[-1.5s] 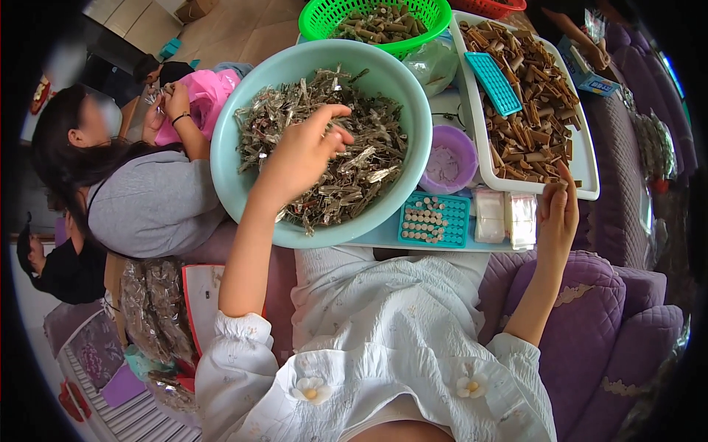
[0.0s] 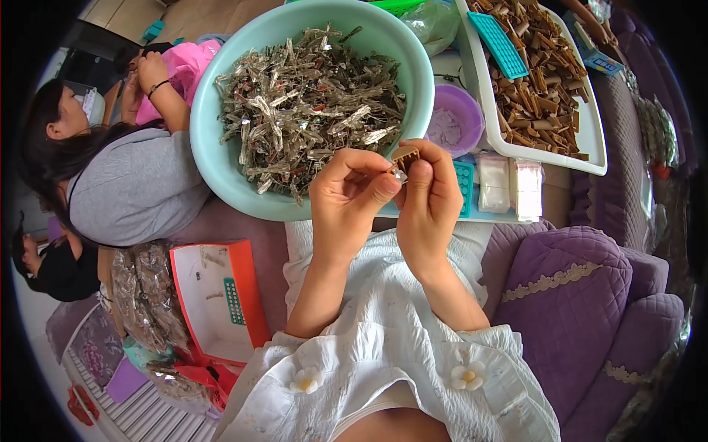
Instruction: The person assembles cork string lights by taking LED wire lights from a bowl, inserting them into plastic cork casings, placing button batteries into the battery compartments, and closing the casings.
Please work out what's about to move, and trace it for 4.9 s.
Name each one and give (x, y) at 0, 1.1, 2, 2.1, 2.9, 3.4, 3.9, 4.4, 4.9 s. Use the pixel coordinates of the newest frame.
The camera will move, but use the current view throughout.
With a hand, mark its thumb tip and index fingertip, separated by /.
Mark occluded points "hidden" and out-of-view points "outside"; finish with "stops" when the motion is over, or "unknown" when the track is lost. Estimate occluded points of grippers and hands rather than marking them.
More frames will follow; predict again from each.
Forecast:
brown plastic cork casing half: (406, 158) (382, 187) (396, 181) (402, 177) (397, 182) (433, 190) (413, 193) (418, 203) (411, 203)
bundled LED wire light: (397, 173) (383, 198) (393, 229) (397, 225) (419, 233) (432, 196) hidden hidden hidden
silver button battery: hidden hidden hidden hidden hidden hidden hidden (432, 194) (410, 202)
left hand: (398, 181)/(383, 165) (393, 213)/(395, 157) (411, 207)/(407, 164) (414, 203)/(412, 162) (388, 182)/(398, 160) (436, 200)/(433, 169) (418, 192)/(415, 160) (419, 201)/(421, 176) (414, 202)/(420, 184)
right hand: (416, 158)/(404, 145) (387, 199)/(387, 177) (403, 178)/(392, 179) (408, 173)/(397, 177) (415, 204)/(421, 184) (429, 198)/(435, 177) (454, 193)/(454, 181) (441, 197)/(449, 186) (454, 175)/(455, 167)

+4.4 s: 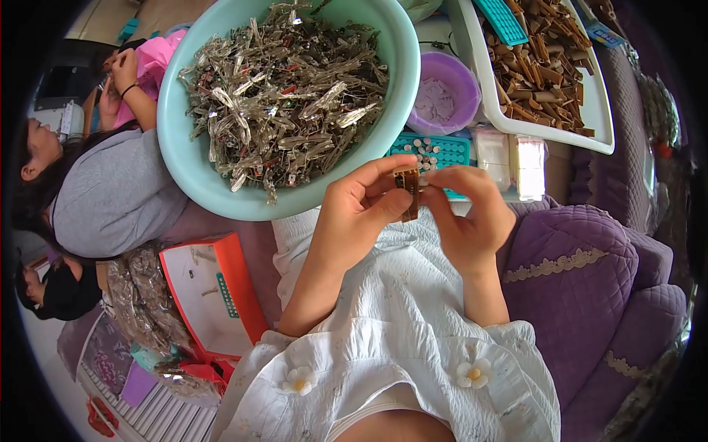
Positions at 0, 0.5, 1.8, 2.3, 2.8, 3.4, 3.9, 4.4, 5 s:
brown plastic cork casing half: (407, 193) (400, 192) (394, 201) (401, 203) (412, 198) (406, 179) (402, 160) (401, 180) (416, 196)
brown plastic cork casing half: hidden hidden hidden hidden hidden hidden (560, 139) (430, 185) (422, 208)
silver button battery: (424, 181) (398, 191) (391, 198) hidden hidden (408, 167) (404, 158) (410, 187) hidden
silver button battery: hidden hidden hidden (415, 189) (412, 176) (407, 157) (400, 148) (412, 176) hidden
left hand: (408, 192)/(410, 160) (403, 192)/(409, 169) (393, 198)/(404, 181) (403, 200)/(410, 178) (414, 209)/(418, 184) (407, 170)/(411, 137) (388, 155)/(393, 118) (411, 205)/(399, 150) (436, 218)/(419, 170)
right hand: (434, 184)/(443, 172) (449, 152)/(450, 143) (440, 163)/(440, 149) (424, 193)/(435, 185) (425, 200)/(425, 173) (535, 72)/(537, 59) (563, 142)/(568, 136) (427, 199)/(438, 177) (407, 213)/(413, 187)

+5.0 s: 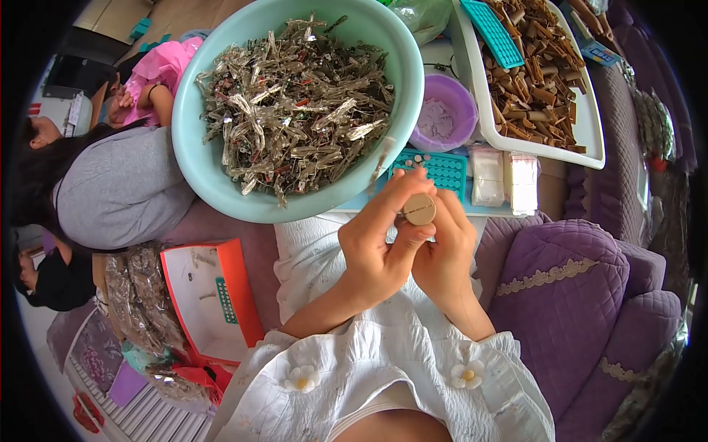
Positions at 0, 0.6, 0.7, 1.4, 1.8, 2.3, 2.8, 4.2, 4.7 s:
brown plastic cork casing half: (416, 203) (384, 191) (382, 200) (312, 198) (312, 184) (347, 192) (353, 190) (392, 198) (404, 208)
bundled LED wire light: (384, 152) (382, 183) (382, 189) (379, 233) (379, 226) (397, 239) (400, 233) (383, 261) (388, 270)
brown plastic cork casing half: (421, 214) (389, 181) (388, 192) (320, 196) (319, 182) (355, 189) (360, 187) (400, 199) (413, 209)
small clear plastic pull tab: hidden hidden hidden hidden hidden (449, 108) (455, 82) (403, 176) (413, 186)
left hand: (435, 222)/(420, 179) (364, 189)/(411, 170) (359, 194)/(412, 181) (267, 173)/(329, 193) (281, 159)/(326, 180) (317, 160)/(366, 191) (322, 157)/(374, 183) (363, 177)/(402, 166) (379, 186)/(415, 180)
right hand: (407, 221)/(413, 196) (379, 213)/(399, 204) (378, 218)/(396, 207) (431, 116)/(426, 114) (431, 108)/(427, 107) (456, 97)/(454, 87) (459, 91)/(458, 85) (425, 170)/(414, 162) (435, 183)/(431, 180)

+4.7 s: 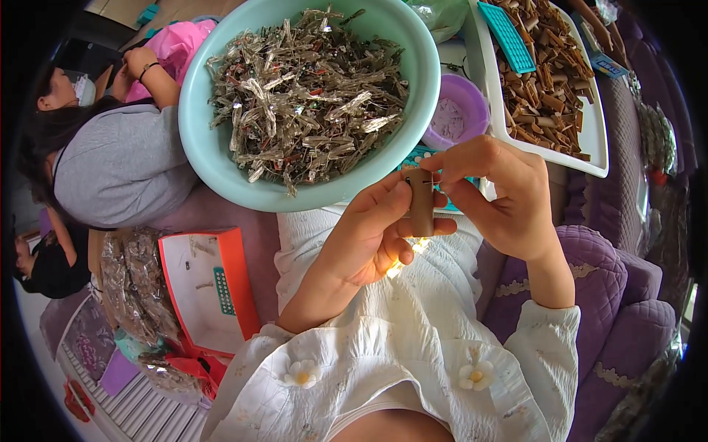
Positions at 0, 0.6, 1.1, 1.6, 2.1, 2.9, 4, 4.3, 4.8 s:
brown plastic cork casing half: (418, 202) (418, 203) (420, 205) (445, 205) (435, 254) (440, 214) hidden hidden hidden
bundled LED wire light: (399, 264) (393, 256) (398, 214) (404, 170) (496, 195) (422, 143) hidden hidden hidden
brown plastic cork casing half: (427, 203) (426, 203) (429, 204) (451, 209) (441, 256) (448, 216) hidden hidden hidden
small clear plastic pull tab: (431, 180) (430, 179) (436, 198) (442, 218) (448, 239) hidden hidden hidden hidden
left hand: (396, 178)/(430, 175) (403, 182)/(426, 165) (416, 198)/(417, 178) (425, 227)/(423, 211) (463, 289)/(468, 212) (470, 239)/(403, 231) (334, 138)/(337, 139) (316, 122)/(317, 113) (328, 56)/(328, 52)
right hand: (452, 178)/(451, 175) (442, 178)/(441, 171) (434, 183)/(435, 175) (478, 214)/(435, 211) (433, 267)/(424, 234) (474, 198)/(437, 188) (525, 13)/(533, 13) (540, 74)/(552, 71) (563, 82)/(565, 75)

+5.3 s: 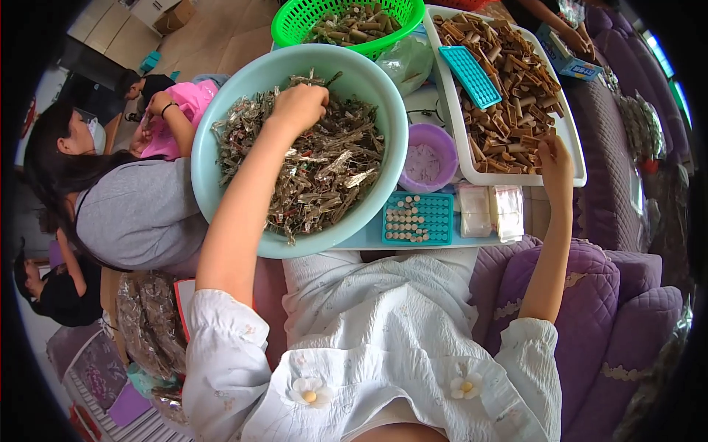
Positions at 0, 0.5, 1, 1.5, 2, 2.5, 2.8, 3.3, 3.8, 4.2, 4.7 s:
brown plastic cork casing half: (541, 140) (539, 159) (548, 157) (545, 159) (370, 191) (362, 218) (371, 222) (363, 225) (353, 228) (348, 233) (366, 241)
bundled LED wire light: hidden (284, 67) (286, 103) (344, 152) (360, 211) (365, 262) (370, 260) (373, 262) (382, 267) (373, 263) (365, 247)
left hand: (317, 109)/(319, 101) (270, 48)/(277, 46) (267, 98)/(270, 88) (291, 139)/(299, 118) (364, 217)/(349, 196) (363, 224)/(358, 184) (374, 230)/(376, 203) (363, 229)/(360, 205) (351, 230)/(349, 208) (338, 233)/(342, 213) (371, 250)/(362, 219)
right hand: (541, 142)/(540, 142) (544, 159)/(539, 157) (550, 159)/(547, 156) (548, 165)/(540, 155) (380, 207)/(385, 204) (373, 233)/(377, 233) (382, 225)/(381, 235) (385, 235)/(393, 216) (386, 241)/(393, 231) (377, 243)/(383, 231) (386, 247)/(394, 227)

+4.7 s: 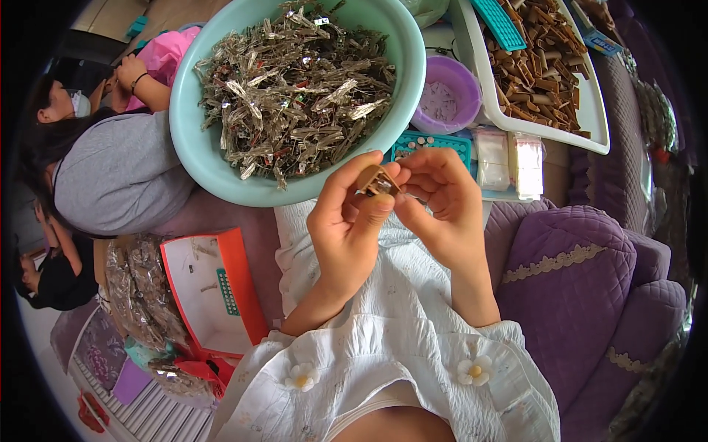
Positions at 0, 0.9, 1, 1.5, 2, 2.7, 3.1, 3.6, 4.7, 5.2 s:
brown plastic cork casing half: (377, 182) (397, 183) (398, 187) (414, 205) (404, 201) (403, 202) (403, 202) (402, 195) (411, 193) (431, 205)
silver button battery: hidden hidden hidden (429, 193) (403, 194) (403, 195) (404, 196) hidden hidden hidden
silver button battery: hidden hidden hidden hidden hidden hidden (434, 176) (402, 193) hidden hidden
left hand: (384, 193)/(373, 154) (398, 181)/(399, 153) (399, 185)/(401, 156) (413, 204)/(420, 176) (406, 194)/(414, 179) (402, 194)/(409, 179) (405, 197)/(411, 178) (404, 196)/(412, 184) (414, 202)/(416, 182) (434, 214)/(439, 197)
right hand: (402, 191)/(411, 166) (442, 181)/(442, 168) (446, 179)/(446, 168) (434, 200)/(440, 189) (452, 160)/(449, 150) (441, 145)/(434, 135) (439, 176)/(441, 169) (453, 170)/(452, 160) (424, 199)/(427, 193) (446, 206)/(446, 182)

